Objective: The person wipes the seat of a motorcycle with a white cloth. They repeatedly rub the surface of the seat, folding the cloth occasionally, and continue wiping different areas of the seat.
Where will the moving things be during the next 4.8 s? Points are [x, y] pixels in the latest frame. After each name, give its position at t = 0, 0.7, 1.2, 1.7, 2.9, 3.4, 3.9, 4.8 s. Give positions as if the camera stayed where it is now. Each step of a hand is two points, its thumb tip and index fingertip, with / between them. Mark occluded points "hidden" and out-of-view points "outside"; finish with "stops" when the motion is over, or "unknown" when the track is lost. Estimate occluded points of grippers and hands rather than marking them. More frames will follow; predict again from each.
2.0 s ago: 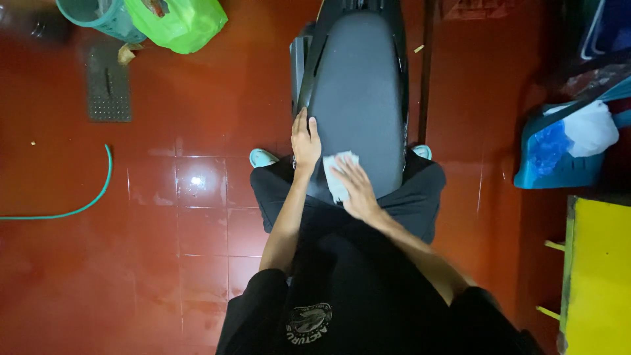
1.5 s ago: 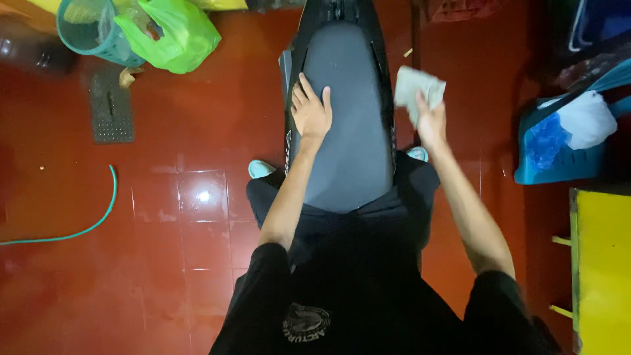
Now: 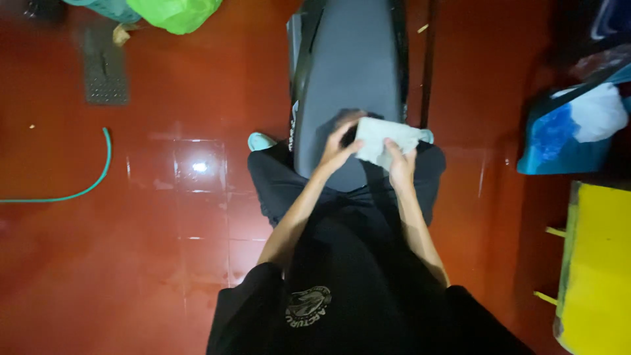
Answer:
white cloth: [385, 140] [265, 25] [293, 76] [287, 102] outside [408, 89] [408, 69] [401, 115]
left hand: [366, 142]/[361, 122] [272, 44]/[266, 32] [290, 97]/[292, 69] [287, 117]/[276, 96] [336, 61]/[319, 33] [337, 61]/[321, 33] [337, 65]/[320, 38] [334, 65]/[318, 38]
right hand: [385, 136]/[402, 130] [344, 95]/[361, 67] [344, 97]/[358, 71] [342, 94]/[355, 71] [391, 14]/outside [398, 97]/[401, 74] [397, 71]/[405, 53] [399, 130]/[399, 106]

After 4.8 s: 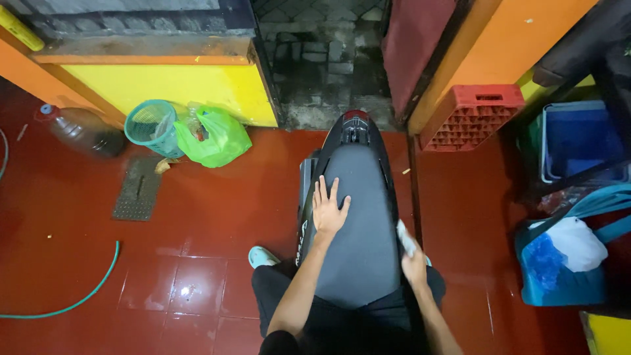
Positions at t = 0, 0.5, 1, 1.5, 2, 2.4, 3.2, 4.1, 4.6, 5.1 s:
white cloth: [405, 238] [365, 231] [307, 163] [312, 202] [345, 239] [374, 194] [356, 269] [345, 231] [358, 225] [365, 167]
left hand: [348, 197]/[336, 179] [368, 233]/[349, 201] [314, 163]/[303, 150] [317, 207]/[313, 191] [349, 238]/[349, 227] [341, 221]/[331, 203] [328, 218]/[324, 207] [325, 219]/[322, 208] [335, 234]/[321, 218] [335, 232]/[321, 215]
right hand: [405, 250]/[402, 230] [371, 236]/[368, 223] [358, 224]/[366, 206] [357, 225]/[366, 208] [346, 235]/[349, 211] [369, 194]/[379, 189] [360, 291]/[345, 267] [347, 247]/[334, 227] [362, 231]/[346, 228] [366, 177]/[355, 161]

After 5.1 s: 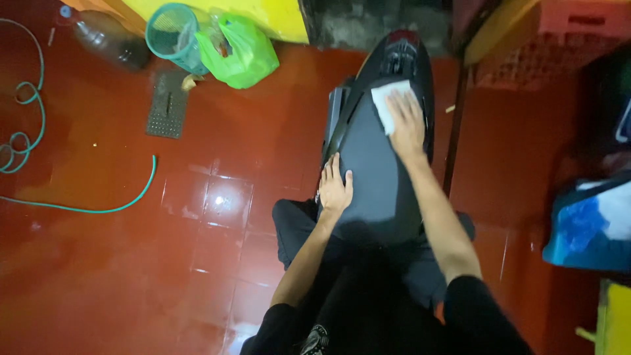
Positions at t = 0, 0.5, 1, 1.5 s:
white cloth: [394, 105] [376, 170] [375, 153] [372, 170]
right hand: [394, 116]/[384, 96] [377, 187]/[368, 163] [374, 165]/[374, 138] [370, 180]/[374, 155]

